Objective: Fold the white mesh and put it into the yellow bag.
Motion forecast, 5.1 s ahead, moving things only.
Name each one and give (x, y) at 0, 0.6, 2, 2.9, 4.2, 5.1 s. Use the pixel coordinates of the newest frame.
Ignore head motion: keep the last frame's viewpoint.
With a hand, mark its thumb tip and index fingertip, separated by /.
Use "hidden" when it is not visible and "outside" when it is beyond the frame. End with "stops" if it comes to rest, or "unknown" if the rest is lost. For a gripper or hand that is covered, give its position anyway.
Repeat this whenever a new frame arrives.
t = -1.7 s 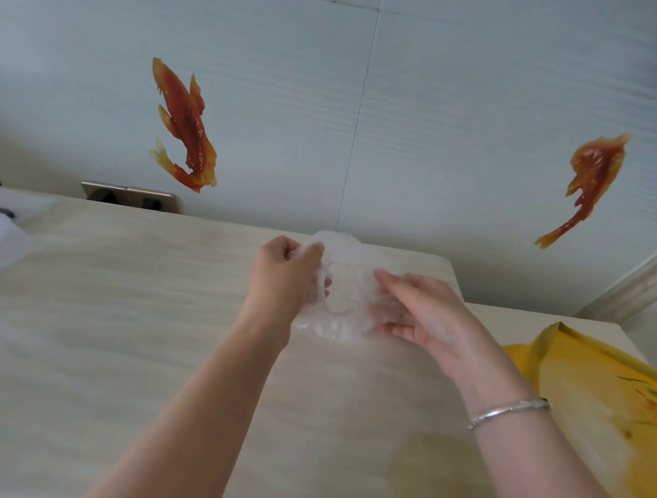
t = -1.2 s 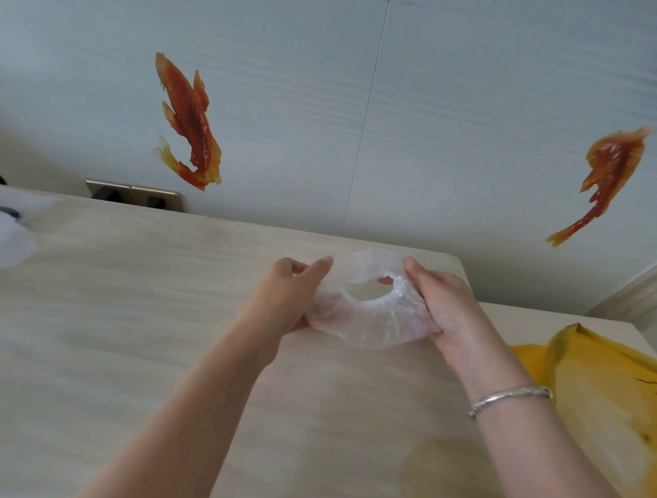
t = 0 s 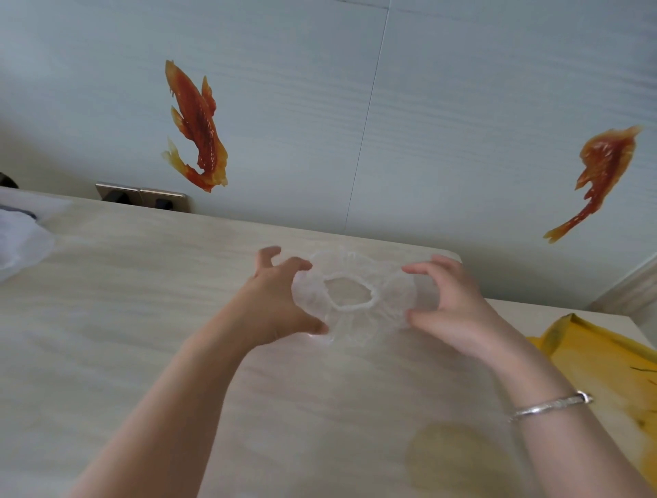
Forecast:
white translucent mesh cap: (354, 296) (348, 289) (367, 302) (336, 318) (376, 316) (369, 310)
left hand: (328, 324)/(313, 261) (311, 324)/(322, 277) (324, 296)/(349, 292) (327, 326)/(336, 290) (369, 337)/(353, 342) (334, 328)/(335, 319)
right hand: (406, 312)/(401, 267) (389, 305)/(371, 287) (394, 281)/(410, 287) (358, 304)/(371, 263) (392, 315)/(410, 341) (364, 347)/(370, 307)

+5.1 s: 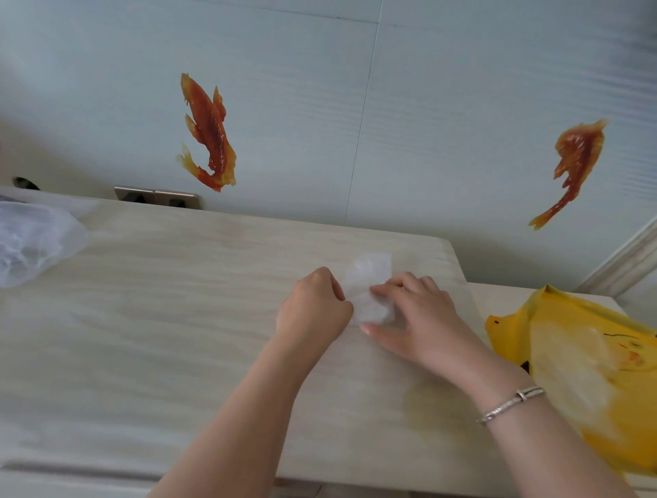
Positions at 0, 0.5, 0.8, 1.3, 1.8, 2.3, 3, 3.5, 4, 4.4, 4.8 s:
white translucent mesh cap: (369, 287) (389, 296) (390, 293) (384, 295) (374, 298) (415, 315) (581, 342) (537, 363) hidden hidden hidden
left hand: (339, 304)/(339, 296) (373, 313)/(384, 301) (371, 284)/(368, 300) (364, 279)/(369, 272) (359, 310)/(369, 292) (399, 293)/(388, 294) (541, 348)/(506, 334) (511, 345)/(512, 353) (457, 312)/(457, 319) (244, 287)/(247, 291) (53, 294)/(38, 272)
right hand: (365, 318)/(369, 285) (400, 305)/(404, 314) (403, 283)/(406, 300) (378, 274)/(393, 275) (380, 290)/(386, 286) (429, 303)/(433, 288) (606, 346)/(587, 326) (520, 368)/(518, 346) (517, 311)/(505, 308) (319, 275)/(313, 276) (141, 303)/(131, 305)

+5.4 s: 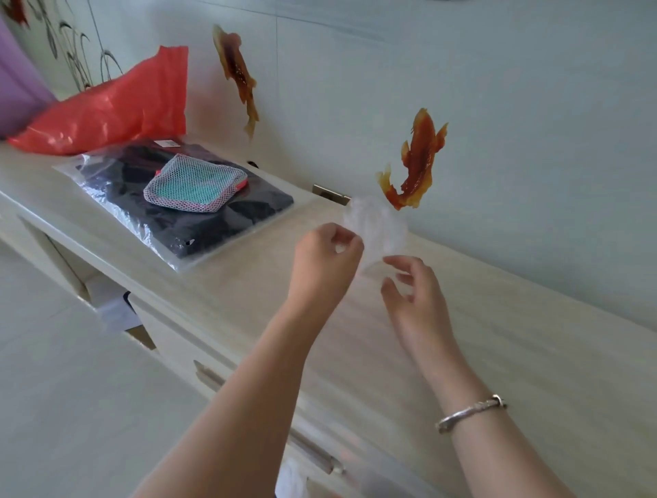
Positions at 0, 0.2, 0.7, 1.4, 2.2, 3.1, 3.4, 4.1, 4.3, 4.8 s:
white translucent mesh cap: (374, 232) (443, 257) (595, 325) (612, 349) (575, 360) (545, 352) (544, 346) (548, 376) (546, 374) (556, 375)
left hand: (359, 236)/(361, 240) (436, 246)/(441, 242) (582, 332)/(593, 316) (608, 318)/(601, 326) (580, 311)/(579, 320) (566, 289)/(577, 319) (539, 288)/(531, 315) (577, 371)/(576, 330) (590, 388)/(566, 321) (557, 362)/(562, 337)
right hand: (390, 279)/(393, 255) (464, 274)/(480, 249) outside outside outside (639, 338)/(596, 356) (633, 332)/(635, 348) (608, 380)/(599, 354) (602, 402)/(603, 351) (625, 449)/(627, 381)

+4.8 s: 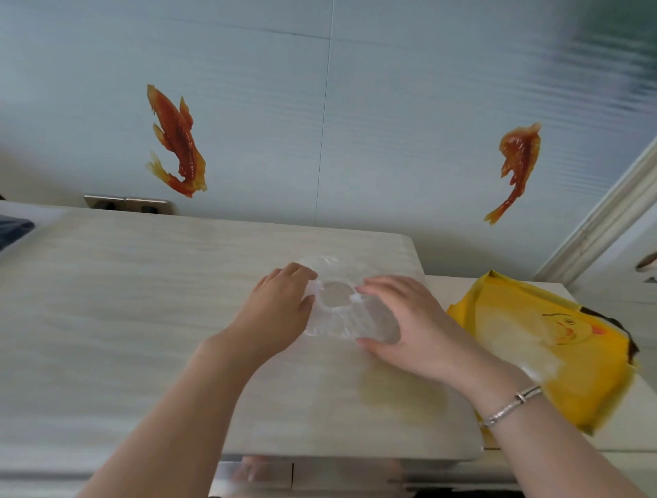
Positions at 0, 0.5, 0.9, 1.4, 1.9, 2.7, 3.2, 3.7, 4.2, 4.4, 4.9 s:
white translucent mesh cap: (341, 298) (339, 302) (341, 287) (339, 286) (338, 281) (331, 283) (354, 308) (359, 301) (361, 297) stops
left hand: (311, 291)/(317, 268) (343, 348)/(326, 291) (299, 269)/(300, 294) (296, 268)/(302, 255) (331, 288)/(337, 257) (305, 269)/(299, 252) (307, 322)/(314, 329) (345, 331)/(348, 307) (345, 297)/(333, 317) (343, 300)/(336, 308) (334, 301)/(343, 290)
right hand: (354, 337)/(353, 284) (368, 304)/(358, 302) (380, 268)/(374, 291) (372, 271)/(380, 276) (341, 276)/(345, 248) (353, 279)/(361, 250) (354, 349)/(338, 311) (380, 312)/(368, 317) (378, 296)/(393, 313) (378, 298)/(387, 294) (363, 308)/(362, 287)

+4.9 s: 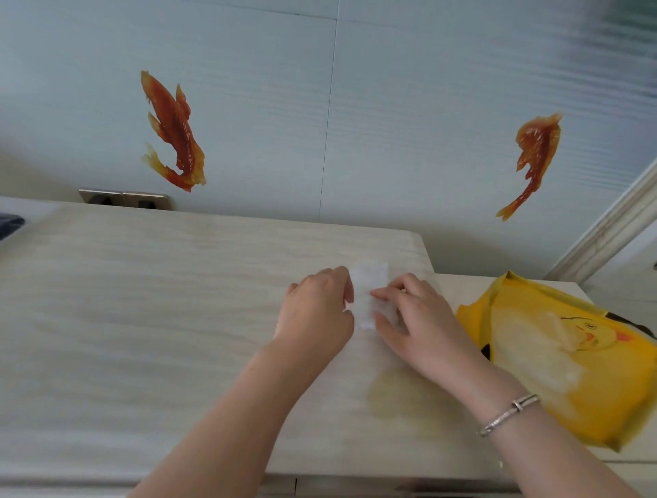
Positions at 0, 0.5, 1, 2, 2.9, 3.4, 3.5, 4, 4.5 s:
white translucent mesh cap: (369, 295) (368, 296) (373, 290) (366, 287) (416, 289) (547, 355) (532, 360) hidden hidden
left hand: (341, 304)/(350, 292) (361, 309)/(367, 292) (349, 279)/(344, 290) (364, 287)/(355, 252) (372, 264)/(368, 263) (486, 322)/(479, 303) (482, 319)/(478, 300) (425, 296)/(434, 278) outside
right hand: (371, 311)/(369, 288) (383, 303)/(377, 295) (393, 276)/(394, 287) (374, 281)/(374, 250) (434, 282)/(440, 276) (558, 353)/(545, 342) (528, 352)/(521, 343) (513, 316)/(504, 309) (60, 444)/(44, 457)

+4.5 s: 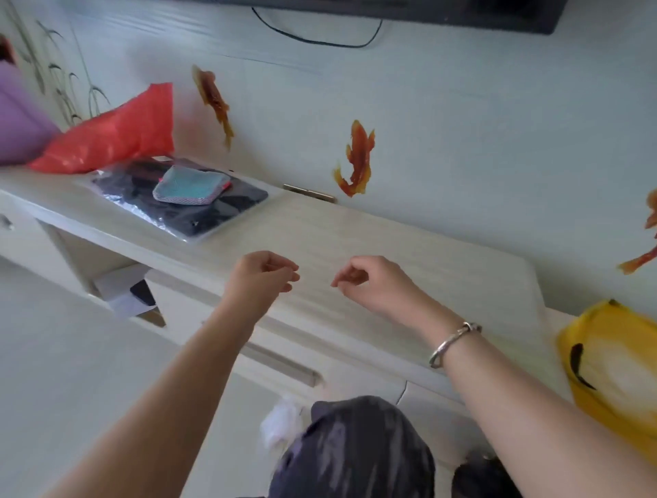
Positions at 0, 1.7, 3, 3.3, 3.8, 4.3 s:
white translucent mesh cap: (282, 424) (251, 364) (468, 242) (463, 230) (466, 231) (479, 262)
left hand: (279, 276)/(287, 274) (258, 351)/(264, 347) (442, 237)/(437, 241) (427, 227)/(423, 233) (420, 226)/(425, 237) (466, 250)/(466, 259)
right hand: (331, 286)/(324, 289) (266, 352)/(259, 355) (496, 241)/(493, 248) (495, 228)/(489, 241) (498, 226)/(488, 238) (503, 221)/(479, 241)

